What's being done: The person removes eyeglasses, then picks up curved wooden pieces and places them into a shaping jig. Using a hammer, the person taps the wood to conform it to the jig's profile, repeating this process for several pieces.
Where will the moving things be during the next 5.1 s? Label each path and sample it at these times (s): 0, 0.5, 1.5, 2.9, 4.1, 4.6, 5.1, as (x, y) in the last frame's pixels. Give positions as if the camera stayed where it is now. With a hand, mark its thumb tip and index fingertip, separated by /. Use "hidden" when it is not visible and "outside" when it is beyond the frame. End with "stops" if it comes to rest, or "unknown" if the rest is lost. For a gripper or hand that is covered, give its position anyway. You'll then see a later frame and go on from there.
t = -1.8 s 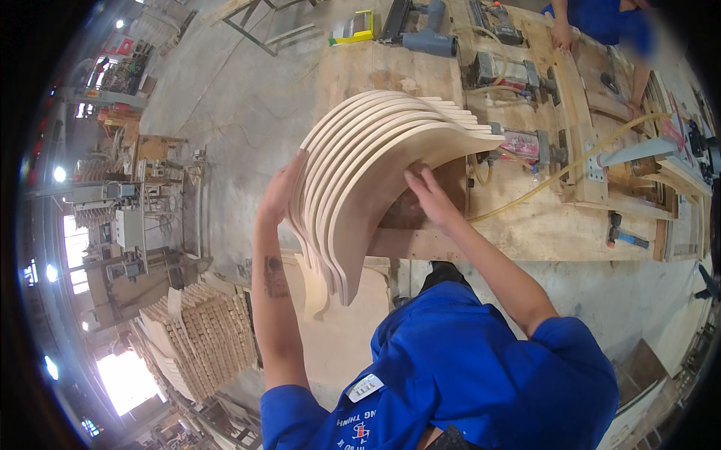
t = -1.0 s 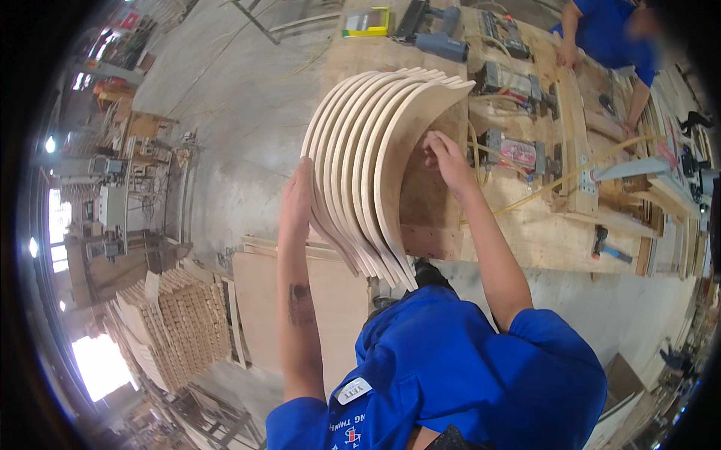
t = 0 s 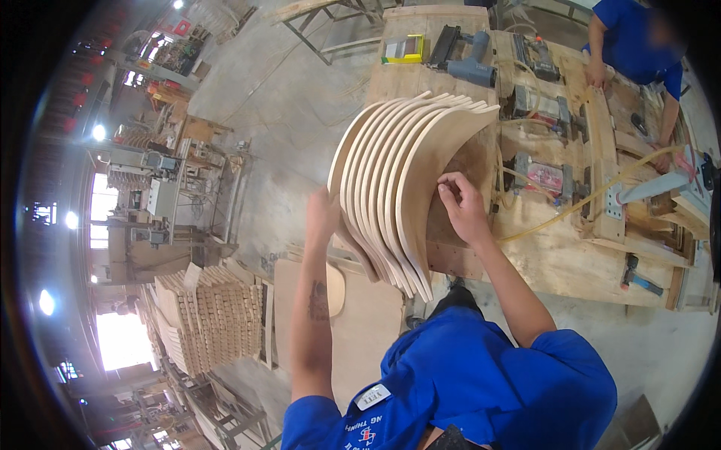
curved plywood panel: (336, 182) (268, 161) (620, 354) (672, 234) (660, 233) stops
left hand: (335, 195)/(332, 191) (248, 225)/(241, 221) (555, 383)/(565, 371) (657, 235)/(653, 228) (656, 242)/(658, 248) stops
right hand: (440, 189)/(440, 185) (436, 222)/(434, 210) (634, 374)/(628, 359) (682, 239)/(677, 231) (677, 249)/(672, 249) stops

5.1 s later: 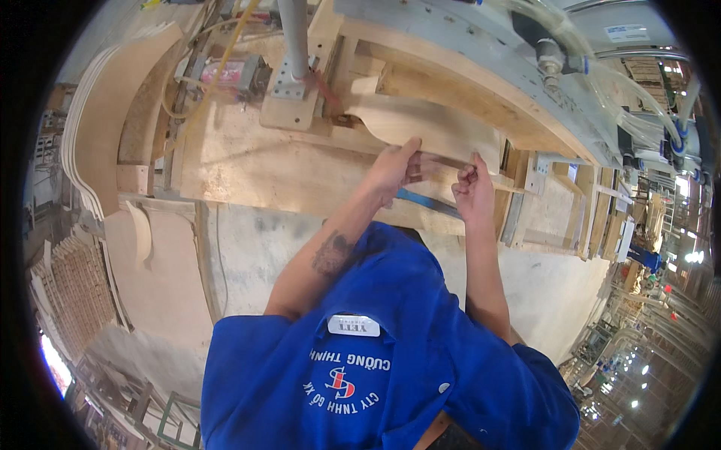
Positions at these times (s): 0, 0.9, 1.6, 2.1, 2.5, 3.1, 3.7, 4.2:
left hand: (416, 139)/(432, 149) (415, 132)/(429, 150) (413, 136)/(427, 150) (412, 132)/(426, 147) (410, 135)/(423, 148) (411, 134)/(426, 149) (410, 139)/(416, 159) outside
right hand: (479, 156)/(474, 164) (413, 198)/(419, 181) (416, 203)/(421, 187) (417, 209)/(419, 192) (438, 184)/(427, 179) (454, 151)/(444, 160) stops

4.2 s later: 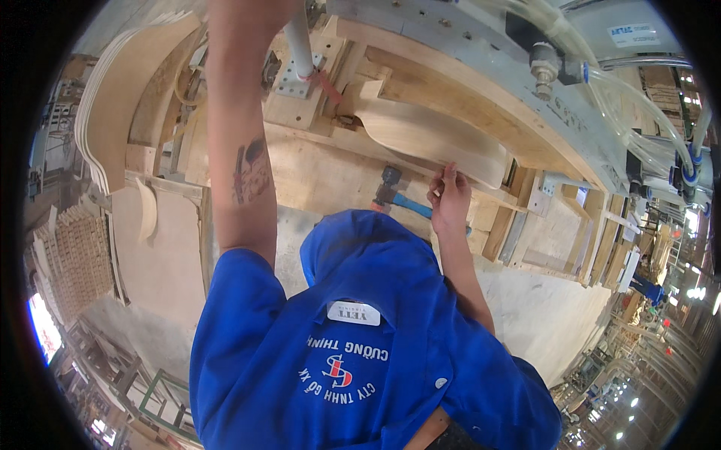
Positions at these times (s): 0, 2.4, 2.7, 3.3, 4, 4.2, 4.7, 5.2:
curved plywood panel: (433, 135) (439, 148) stops
blue-handled mallet: (408, 204) (409, 203) (419, 200) (556, 297) (558, 257) (537, 303) (534, 300) (497, 233)
right hand: (453, 165)/(444, 173) (417, 217)/(421, 204) (437, 226)/(438, 221) (519, 259)/(515, 254) (524, 247)/(524, 252) (522, 260)/(520, 265) (525, 268)/(523, 271) (487, 239)/(493, 244)

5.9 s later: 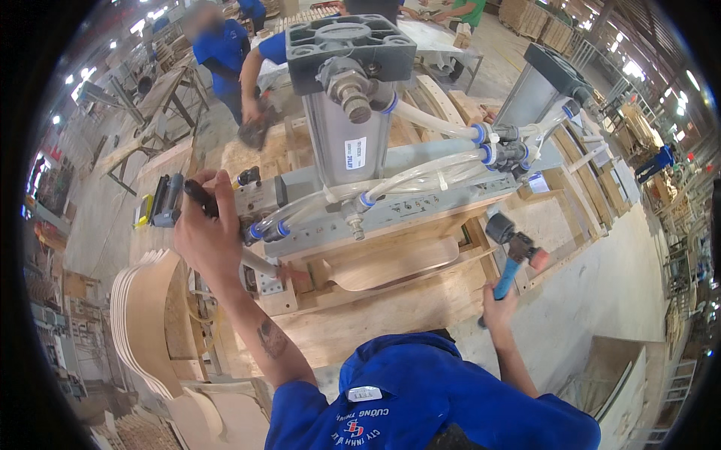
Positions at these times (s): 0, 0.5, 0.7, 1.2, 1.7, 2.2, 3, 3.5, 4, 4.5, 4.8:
blue-handled mallet: (509, 270) (426, 272) (430, 299) (393, 323) (395, 316) stops
left hand: (219, 174)/(211, 178) (225, 178)/(209, 177) (226, 182)/(210, 178) (236, 177)/(215, 167) (237, 174)/(219, 172) (227, 180)/(220, 185) (222, 185)/(215, 187) (221, 187)/(216, 187) (220, 187)/(220, 189) (220, 187)/(216, 186) (218, 190)/(216, 185)
right hand: (486, 283)/(492, 283) (423, 295)/(430, 292) (437, 312)/(445, 303) (410, 329)/(413, 317) (411, 316)/(409, 306) (412, 316)/(416, 312) stops

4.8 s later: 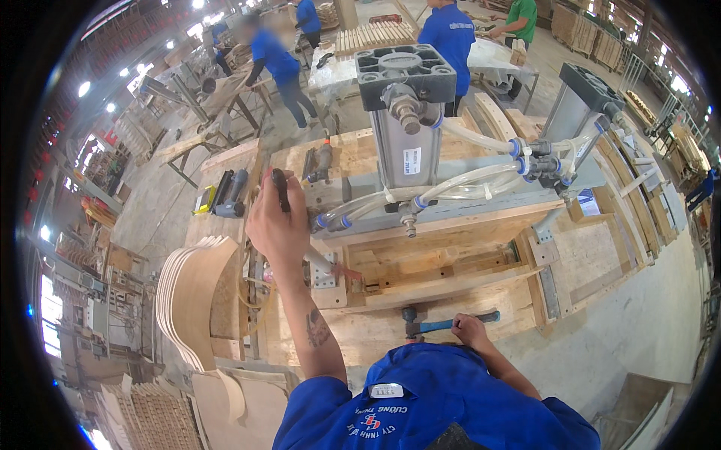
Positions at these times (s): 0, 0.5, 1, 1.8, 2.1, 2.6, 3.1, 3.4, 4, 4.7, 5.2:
curved plywood panel: (197, 295) (197, 295) (197, 295) (185, 299) (196, 294) (157, 364) (378, 341) (451, 326) (458, 318) (463, 300) (450, 284)
left hand: (289, 184)/(287, 180) (303, 175)/(289, 169) (202, 242)/(183, 249) (180, 312)/(161, 308) (192, 312)/(187, 317) (175, 403)/(171, 401) (311, 389)/(308, 376) (384, 363)/(390, 349) (425, 352)/(425, 342) (442, 379)/(452, 367) (409, 310)/(433, 308)
right hand: (452, 326)/(455, 324) (454, 324)/(457, 323) (455, 325)/(461, 321) (448, 321)/(456, 318) (449, 319)/(453, 316) (427, 334)/(427, 327) (379, 401)/(364, 395) (451, 355)/(432, 359) (477, 335)/(461, 343) (477, 321)/(465, 324) (480, 288)/(466, 290)

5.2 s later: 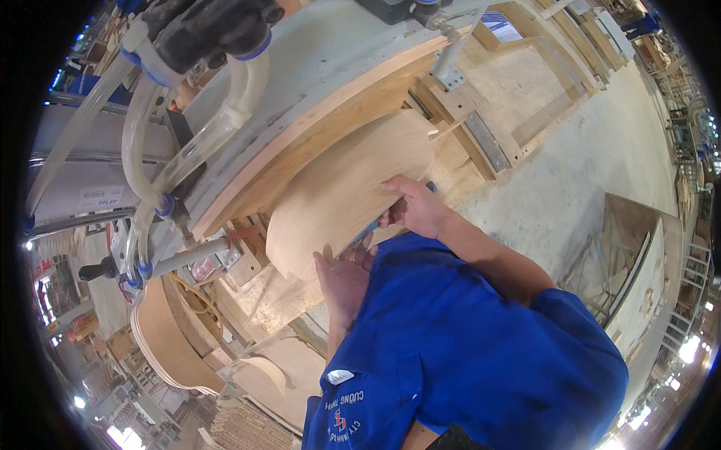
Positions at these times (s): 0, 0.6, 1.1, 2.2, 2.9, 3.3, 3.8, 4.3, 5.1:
curved plywood panel: (347, 191) (339, 169) stops
blue-handled mallet: (366, 232) (366, 232) (366, 232) (366, 232) (366, 232) (366, 232) (364, 233) (364, 244) (396, 205)
left hand: (313, 250)/(341, 230) (310, 202)/(313, 193) (309, 205)/(309, 196) (321, 198)/(337, 190) (117, 253)/(119, 244) (64, 247)/(76, 221) (74, 235)/(84, 218) (73, 230)/(85, 207) (91, 230)/(86, 207)
right hand: (385, 182)/(370, 190) (364, 149)/(354, 159) (360, 155)/(352, 164) (381, 158)/(380, 165) (395, 161)/(391, 169) (400, 207)/(395, 199) (393, 219)/(383, 205) (395, 235)/(393, 221) (424, 210)/(437, 214)

